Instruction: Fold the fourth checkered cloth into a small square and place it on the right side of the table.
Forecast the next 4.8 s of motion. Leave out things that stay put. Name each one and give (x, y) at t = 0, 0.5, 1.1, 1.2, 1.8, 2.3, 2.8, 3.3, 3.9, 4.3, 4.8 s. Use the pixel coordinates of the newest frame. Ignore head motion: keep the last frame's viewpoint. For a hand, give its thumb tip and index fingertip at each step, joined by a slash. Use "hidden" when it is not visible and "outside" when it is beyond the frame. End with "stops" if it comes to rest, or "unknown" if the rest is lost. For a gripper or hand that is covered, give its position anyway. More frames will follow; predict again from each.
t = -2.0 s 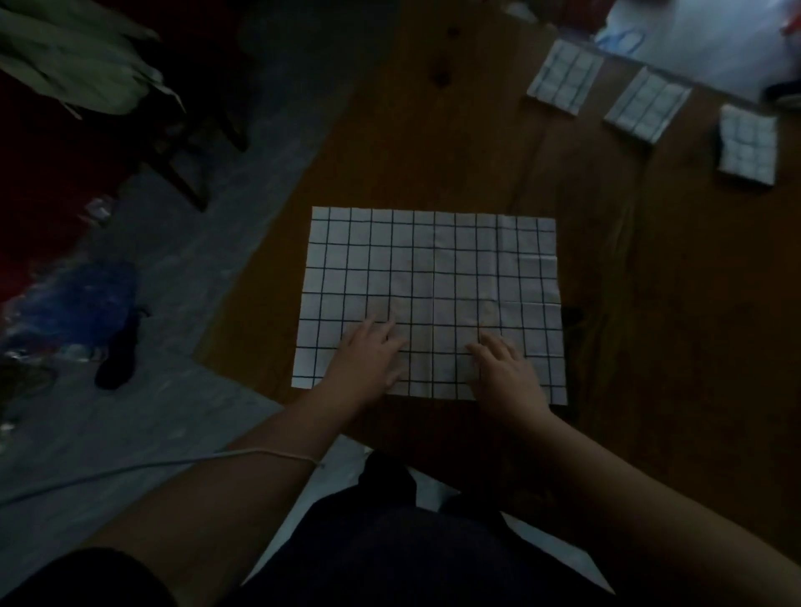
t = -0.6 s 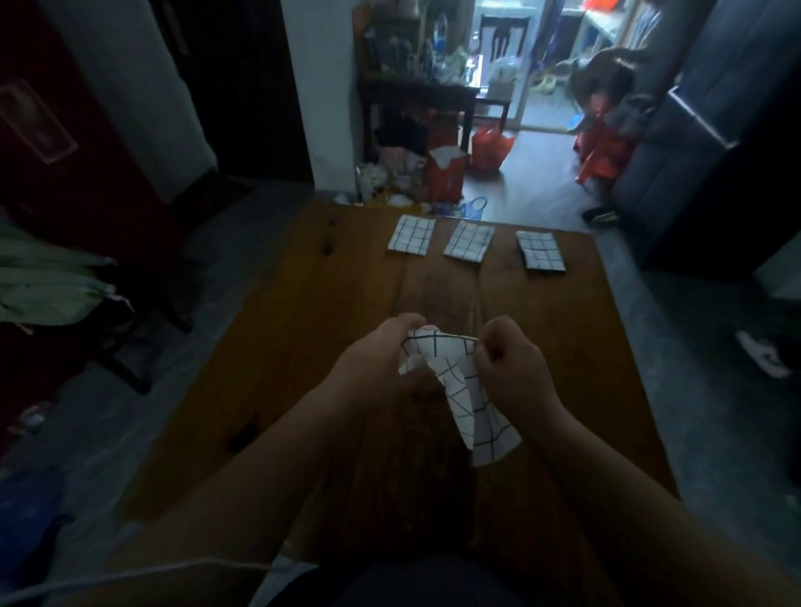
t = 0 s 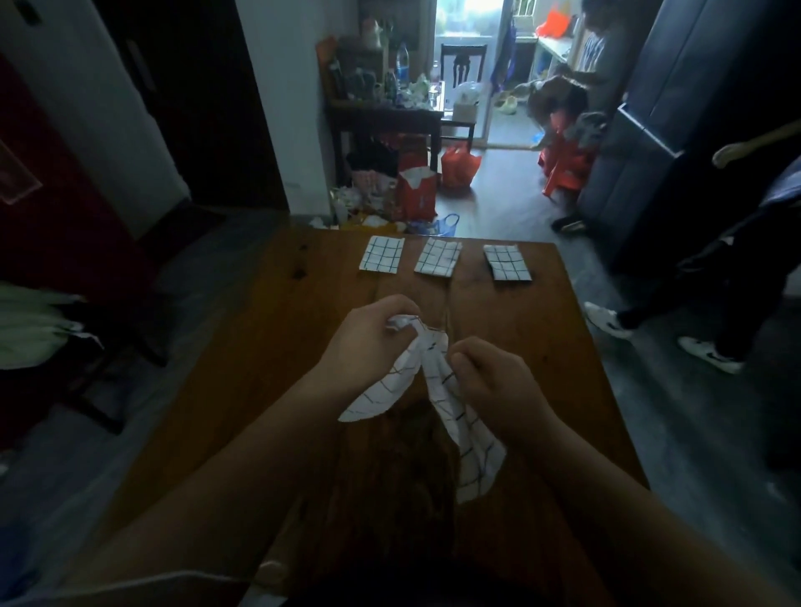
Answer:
white checkered cloth: (438, 382) (391, 406) (384, 391) (393, 391) (446, 391) (428, 372) (385, 376) (389, 361) (393, 363) (381, 358) (380, 407)
left hand: (411, 324)/(422, 317) (368, 336)/(379, 327) (315, 333)/(333, 317) (316, 333)/(332, 316) (390, 318)/(393, 313) (425, 313)/(424, 315) (362, 293)/(366, 293) (316, 308)/(326, 310) (289, 309)/(299, 307) (286, 332)/(288, 330) (361, 359)/(369, 347)
right hand: (451, 354)/(448, 370) (416, 340)/(398, 299) (416, 332)/(412, 339) (424, 331)/(418, 339) (454, 324)/(461, 340) (426, 321)/(439, 333) (453, 317)/(447, 328) (466, 309)/(468, 319) (498, 317)/(499, 330) (450, 321)/(453, 329) (352, 344)/(358, 349)

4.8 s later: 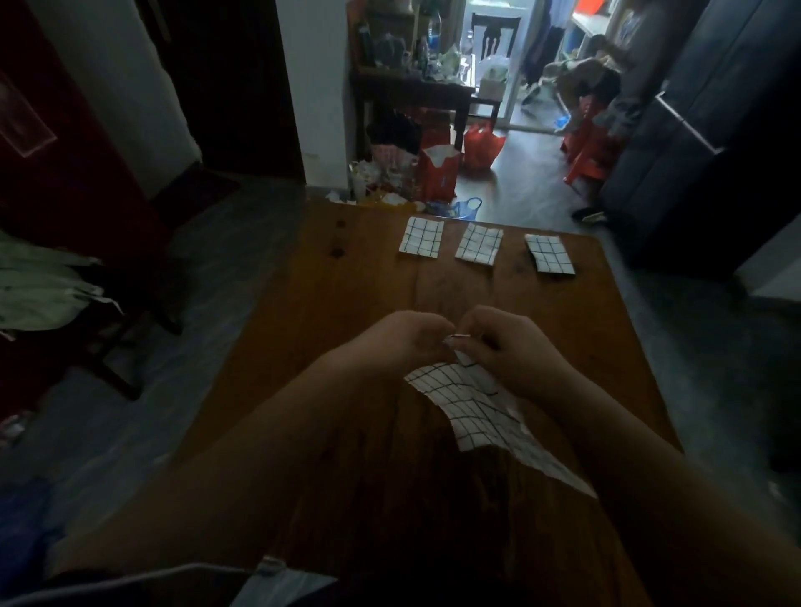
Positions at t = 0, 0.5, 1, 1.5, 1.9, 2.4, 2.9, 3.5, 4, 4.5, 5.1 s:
white checkered cloth: (478, 407) (407, 405) (372, 410) (369, 413) (379, 408) (386, 394) (427, 354) (469, 352) (512, 347) (551, 366) (516, 362)
left hand: (452, 355)/(460, 343) (399, 338)/(410, 345) (365, 344)/(373, 351) (368, 341)/(375, 350) (368, 337)/(374, 347) (368, 331)/(370, 337) (360, 324)/(364, 326) (433, 290)/(435, 291) (514, 288)/(529, 290) (547, 293)/(561, 299) (522, 293)/(523, 303)
right hand: (451, 339)/(459, 346) (448, 333)/(446, 341) (410, 333)/(399, 331) (412, 339)/(398, 333) (433, 315)/(428, 321) (419, 306)/(418, 321) (474, 272)/(469, 287) (535, 355)/(528, 357) (575, 370)/(555, 367) (570, 318)/(559, 312) (542, 318)/(538, 328)

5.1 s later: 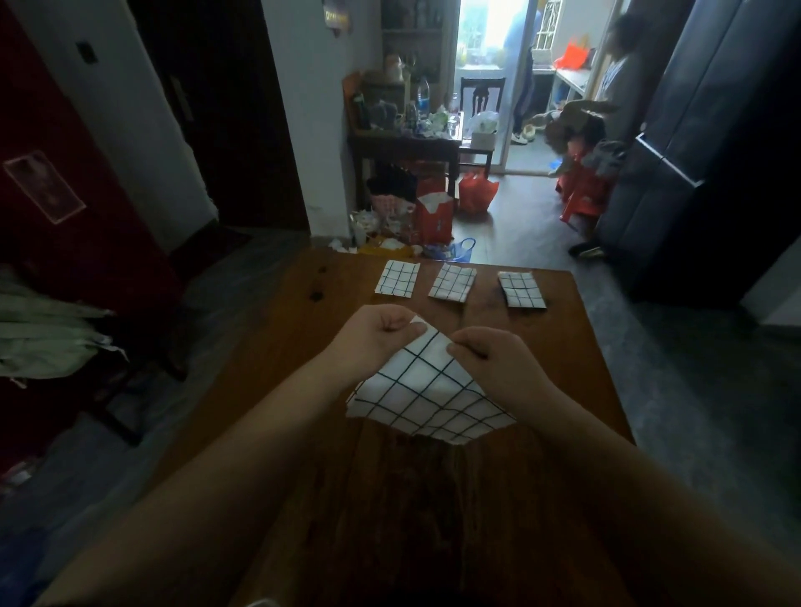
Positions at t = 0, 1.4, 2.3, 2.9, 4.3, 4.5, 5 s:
white checkered cloth: (423, 388) (415, 370) (437, 377) (414, 358) (436, 393) (435, 398) (450, 392)
left hand: (423, 324)/(428, 333) (349, 297)/(363, 302) (373, 340)/(383, 343) (360, 306)/(374, 312) (391, 351)/(393, 332) (395, 354)/(401, 351) (406, 352)/(414, 346)
right hand: (448, 346)/(443, 356) (494, 351)/(475, 354) (506, 360)/(475, 364) (494, 369)/(478, 353) (482, 369)/(481, 351) (489, 370)/(480, 364) (511, 371)/(503, 366)

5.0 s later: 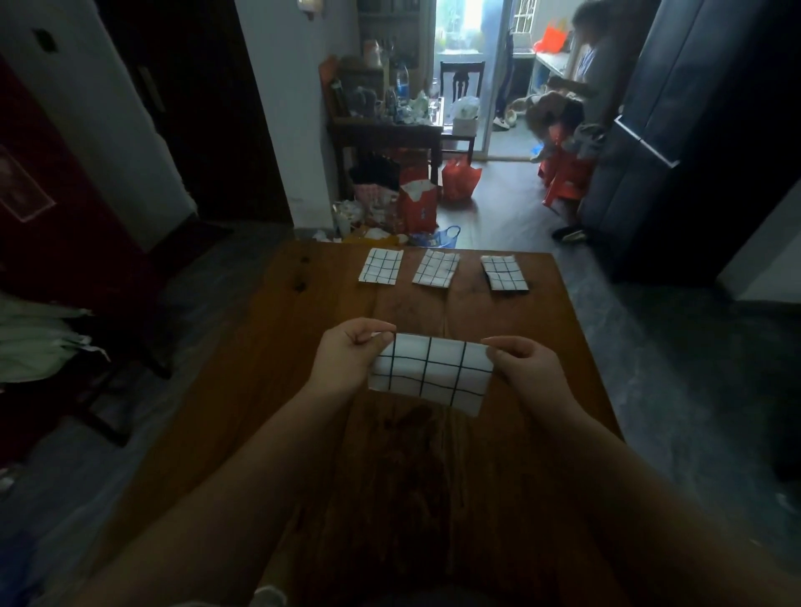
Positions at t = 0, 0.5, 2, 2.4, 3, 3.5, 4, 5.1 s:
white checkered cloth: (432, 372) (437, 379) (490, 408) (486, 438) (443, 491) outside outside outside
left hand: (387, 334)/(395, 328) (393, 344)/(399, 336) (472, 376)/(468, 389) (478, 393)/(481, 412) (419, 473)/(411, 452) outside (784, 597)/(778, 592) outside
right hand: (490, 349)/(483, 344) (488, 356)/(485, 357) (520, 339)/(513, 352) (522, 354)/(507, 363) (477, 458)/(466, 469) outside outside outside

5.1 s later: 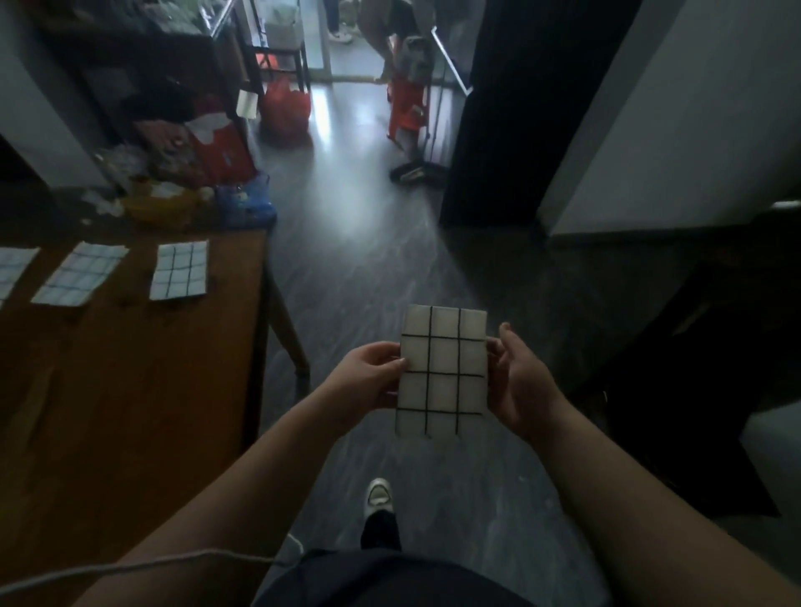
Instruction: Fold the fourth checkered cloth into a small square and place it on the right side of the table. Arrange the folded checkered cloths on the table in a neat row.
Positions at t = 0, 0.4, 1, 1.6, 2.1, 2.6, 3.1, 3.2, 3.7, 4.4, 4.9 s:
white checkered cloth: (442, 370) (413, 235) (388, 127) (249, 87) (115, 103) outside outside outside outside outside outside
left hand: (406, 365)/(414, 360) (387, 224)/(385, 207) (368, 117)/(366, 114) (230, 78)/(227, 75) (97, 92)/(87, 89) outside outside outside outside outside outside
right hand: (498, 330)/(457, 344) (437, 217)/(431, 217) (402, 107)/(399, 104) (259, 66)/(256, 67) (115, 78)/(119, 80) outside outside outside outside outside outside

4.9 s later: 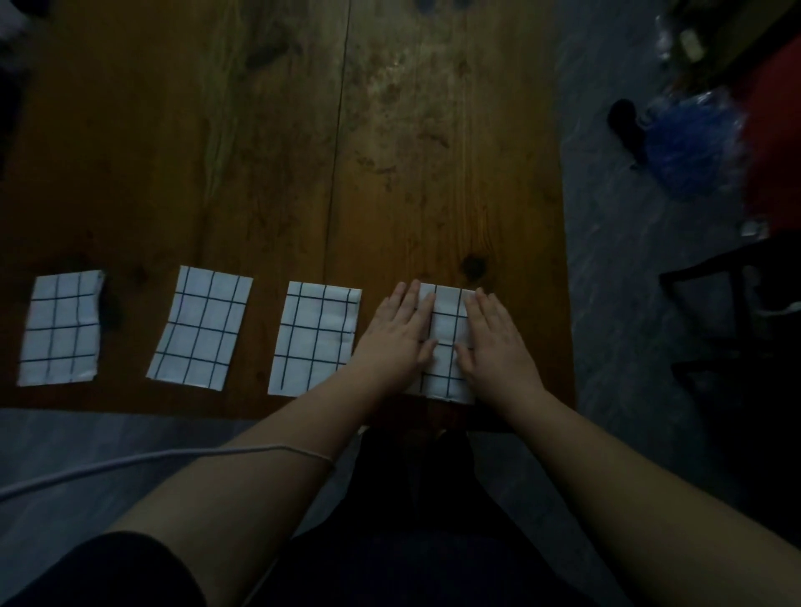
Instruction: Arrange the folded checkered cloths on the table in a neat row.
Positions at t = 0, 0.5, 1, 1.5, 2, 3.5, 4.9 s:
white checkered cloth: (444, 343) (436, 343) (424, 350) stops
white checkered cloth: (315, 338) (315, 338) (315, 338) (315, 338) (321, 341) (308, 347) (269, 351)
left hand: (435, 334)/(429, 287) (398, 389)/(416, 346) (392, 397)/(401, 350) (389, 388)/(400, 344) (295, 377)/(299, 327) (281, 401)/(297, 346) (154, 384)/(174, 333)
right hand: (456, 338)/(472, 291) (457, 371)/(460, 328) (446, 387)/(447, 338) (441, 381)/(440, 341) (355, 374)/(346, 334) (316, 396)/(328, 338) (186, 367)/(202, 326)

